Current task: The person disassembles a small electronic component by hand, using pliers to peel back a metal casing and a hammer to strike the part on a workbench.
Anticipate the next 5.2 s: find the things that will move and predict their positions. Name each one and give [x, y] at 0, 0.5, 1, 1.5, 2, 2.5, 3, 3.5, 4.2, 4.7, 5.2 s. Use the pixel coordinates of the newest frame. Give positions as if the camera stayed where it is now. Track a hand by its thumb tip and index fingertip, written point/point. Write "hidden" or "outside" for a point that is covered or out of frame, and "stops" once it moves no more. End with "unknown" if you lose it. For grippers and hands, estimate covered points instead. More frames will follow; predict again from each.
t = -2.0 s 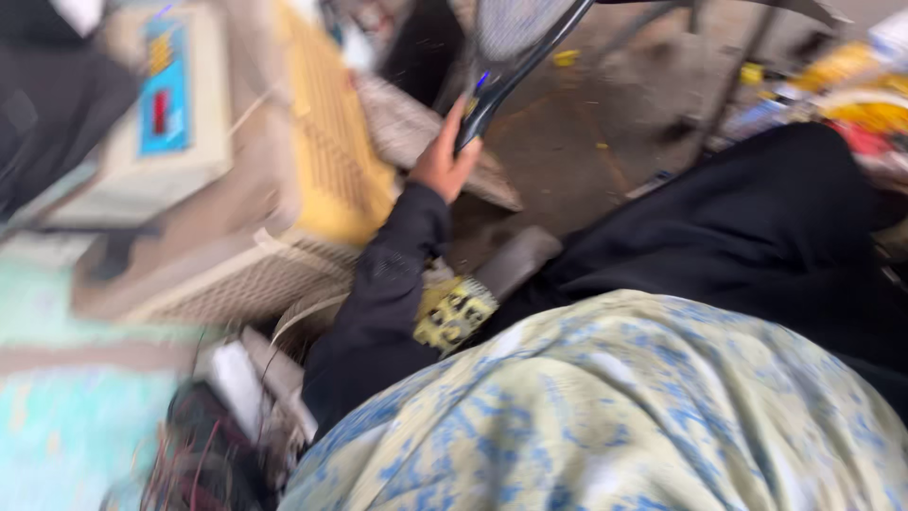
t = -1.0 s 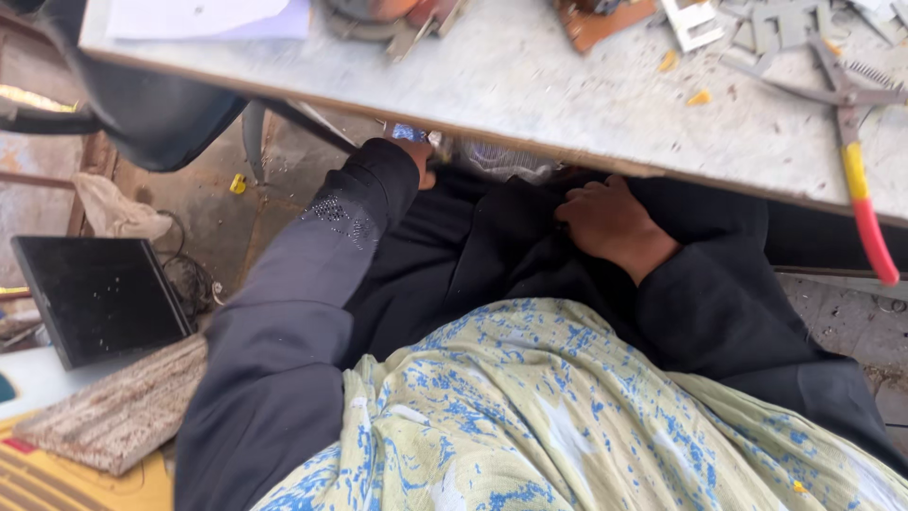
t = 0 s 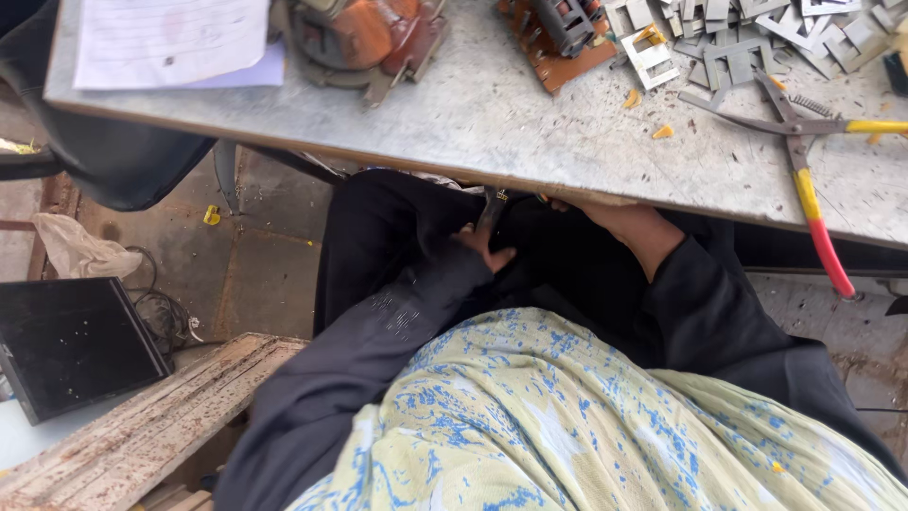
black electric mosquito racket: [490, 203] [531, 166] stops
small orange coil bobbin with green tape: hidden [467, 281] [441, 357] [459, 359] [472, 330] [454, 341] [474, 342] [454, 342] [469, 360] [470, 358] [464, 370]
left hand: [509, 257]/[485, 219] [473, 304]/[468, 273] [435, 357]/[448, 333] [455, 365]/[461, 349] [452, 333]/[474, 309] [446, 318]/[474, 302] [473, 353]/[492, 317] [462, 351]/[456, 334] [463, 365]/[461, 350] [466, 367]/[472, 353] [465, 372]/[458, 362]
right hand: [552, 184]/[550, 183] [484, 283]/[489, 271] [487, 376]/[477, 364] [487, 367]/[489, 360] [552, 340]/[555, 341] [497, 351]/[490, 340] [594, 320]/[587, 329] [510, 358]/[510, 336] [499, 365]/[497, 357] [507, 367]/[504, 361] [487, 369]/[486, 365]

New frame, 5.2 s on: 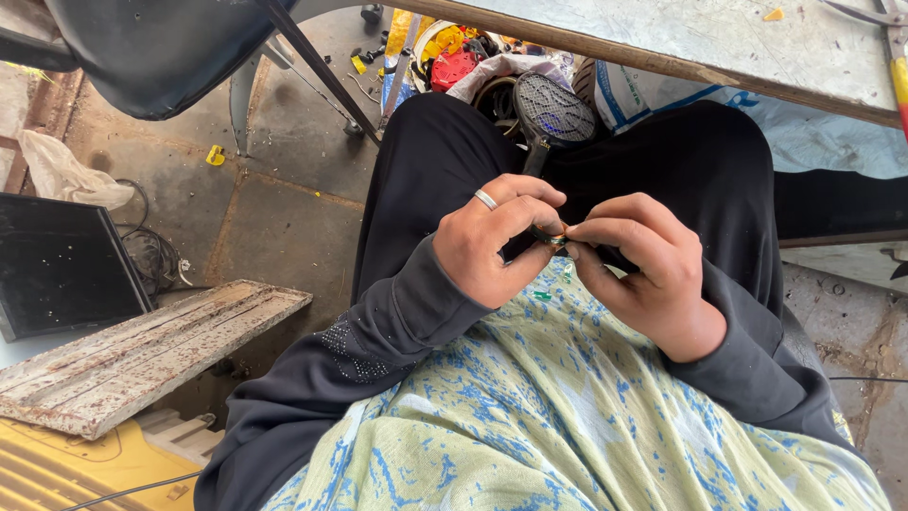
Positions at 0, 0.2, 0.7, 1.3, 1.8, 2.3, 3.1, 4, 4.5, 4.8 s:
small orange coil bobbin with green tape: [552, 238] [546, 238] [553, 251] [548, 248] [583, 260] [641, 240] [648, 232] [659, 237] [661, 222] [657, 228]
left hand: [551, 243]/[553, 223] [551, 242]/[555, 223] [554, 254]/[566, 236] [548, 256]/[558, 234] [567, 259]/[584, 237] [632, 249]/[655, 223] [643, 237]/[674, 213] [647, 242]/[671, 222] [657, 227]/[682, 210] [650, 236]/[674, 219]
right hand: [571, 242]/[578, 229] [574, 240]/[580, 226] [581, 244]/[586, 236] [585, 250]/[584, 235] [612, 274]/[622, 252] [675, 259]/[694, 237] [673, 248]/[697, 231] [693, 242]/[714, 225] [678, 237]/[703, 216] [676, 242]/[693, 231]

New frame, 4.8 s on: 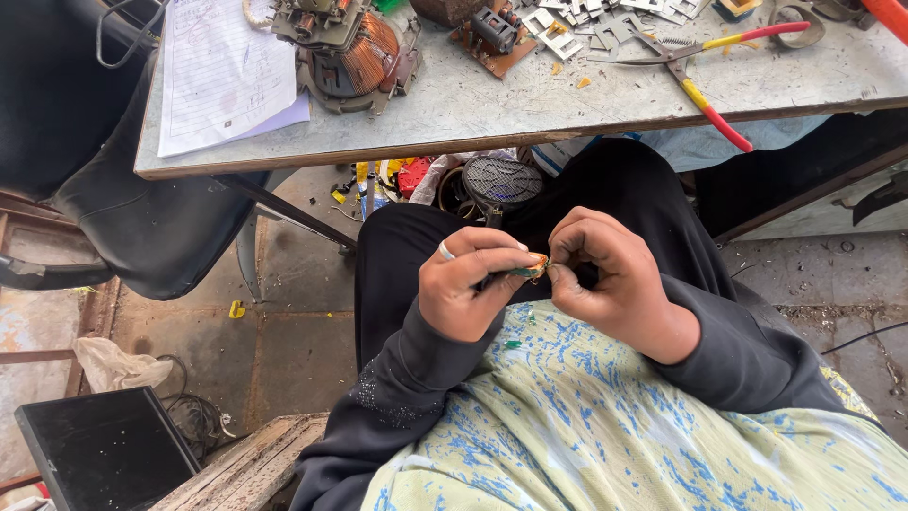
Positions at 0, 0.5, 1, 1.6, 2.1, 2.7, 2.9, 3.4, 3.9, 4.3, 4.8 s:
small orange coil bobbin with green tape: [531, 267] [516, 256] [534, 259] [520, 240] [547, 255] [539, 256] [538, 256] [541, 256] [536, 250] [522, 237] [536, 241]
left hand: [528, 275]/[531, 258] [521, 263]/[516, 249] [527, 265]/[536, 252] [502, 234]/[516, 231] [533, 252]/[542, 246] [527, 250]/[540, 247] [526, 251]/[538, 247] [526, 251]/[540, 245] [519, 243]/[533, 239] [504, 231]/[517, 223] [514, 236]/[519, 217]
right hand: [555, 272]/[560, 261] [549, 267]/[542, 251] [558, 266]/[558, 263] [550, 253]/[556, 234] [572, 228]/[570, 218] [576, 246]/[548, 232] [569, 249]/[552, 230] [558, 260]/[560, 249] [555, 271]/[558, 260] [553, 283]/[550, 274] [579, 243]/[585, 238]

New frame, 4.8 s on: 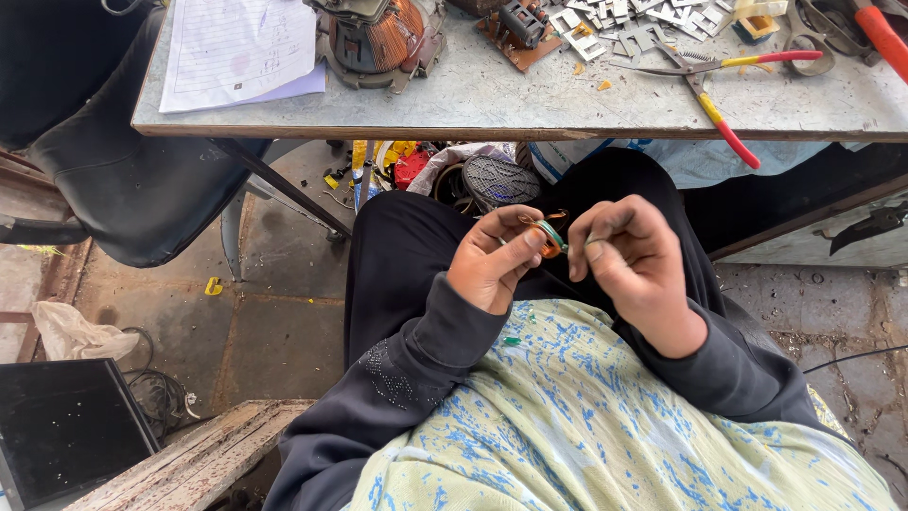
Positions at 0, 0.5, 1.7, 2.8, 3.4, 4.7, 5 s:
small orange coil bobbin with green tape: [549, 238] [529, 230] [553, 234] [554, 261] [563, 262] [555, 257] [565, 260]
left hand: [528, 231]/[534, 213] [520, 229]/[527, 202] [480, 212]/[490, 184] [550, 269]/[551, 249] [554, 273]/[558, 253] [548, 268]/[555, 247] [551, 277]/[565, 256]
right hand: [596, 244]/[604, 239] [565, 249]/[567, 225] [569, 243]/[572, 224] [572, 262]/[580, 249] [582, 268]/[587, 253] [577, 265]/[583, 247] [580, 274]/[577, 244]

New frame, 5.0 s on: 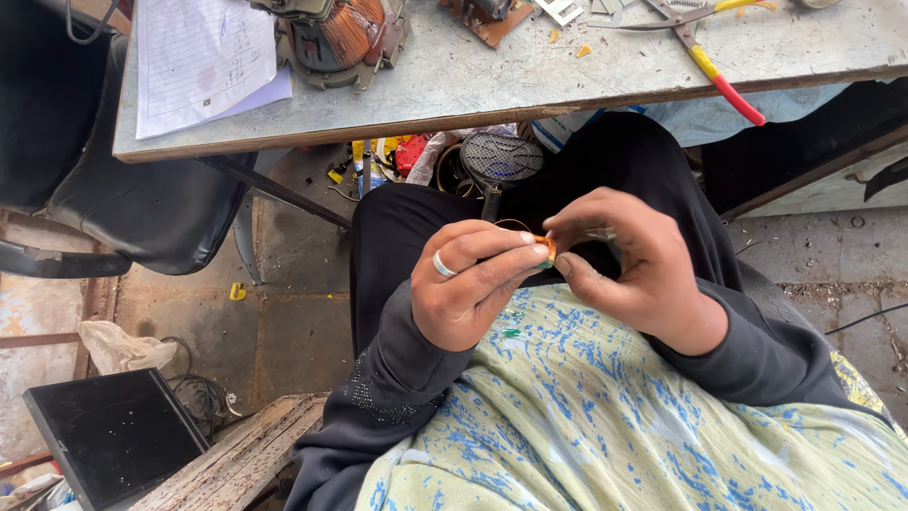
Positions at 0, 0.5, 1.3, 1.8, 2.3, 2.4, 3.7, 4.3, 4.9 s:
small orange coil bobbin with green tape: [546, 250] [540, 248] [478, 207] [462, 204] [458, 212] [454, 217] [461, 214] stops
pliers with red and yellow handles: [681, 24] [681, 24] [681, 24] [647, 62] [504, 215] [506, 220] [504, 220] [521, 214] [525, 223]
left hand: [534, 269]/[542, 248] [528, 255]/[528, 231] [467, 227]/[477, 182] [446, 226]/[458, 180] [450, 236]/[445, 194] [455, 240]/[439, 201] [453, 233]/[454, 197] [454, 232]/[460, 191] [464, 236]/[458, 190]
right hand: [565, 261]/[558, 232] [566, 255]/[556, 238] [680, 142]/[743, 7] [665, 150]/[694, 52] [539, 254]/[518, 172] [538, 259]/[514, 179] [530, 276]/[522, 179] [544, 274]/[538, 171] [560, 256]/[543, 184]

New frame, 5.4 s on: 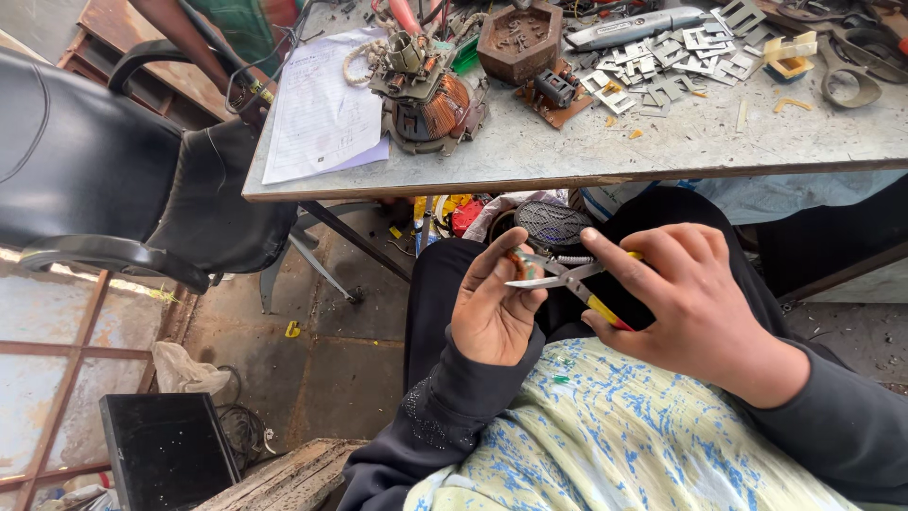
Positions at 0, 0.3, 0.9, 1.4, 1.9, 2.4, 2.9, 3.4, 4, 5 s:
small orange coil bobbin with green tape: [521, 265] [519, 270] [528, 278] [531, 278] [531, 282] [531, 271] [532, 271] [536, 279] stops
pliers with red and yellow handles: [569, 277] [567, 283] [571, 288] [576, 283] [574, 281] [576, 281] [574, 279] [583, 284] [580, 296] [577, 291]
left hand: [502, 267]/[518, 233] [503, 266]/[518, 240] [510, 265]/[516, 254] [512, 268]/[518, 258] [514, 276]/[517, 257] [523, 278]/[515, 260] [525, 281]/[516, 260] [533, 288]/[522, 270] [523, 287]/[516, 267] [525, 290]/[513, 273]
right hand: [592, 318]/[587, 234] [592, 313]/[575, 240] [606, 332]/[576, 238] [608, 319]/[586, 229] [607, 325]/[576, 232] [602, 328]/[584, 235] [600, 328]/[580, 236] [608, 322]/[579, 248] [610, 348]/[572, 262] [602, 345]/[575, 260]

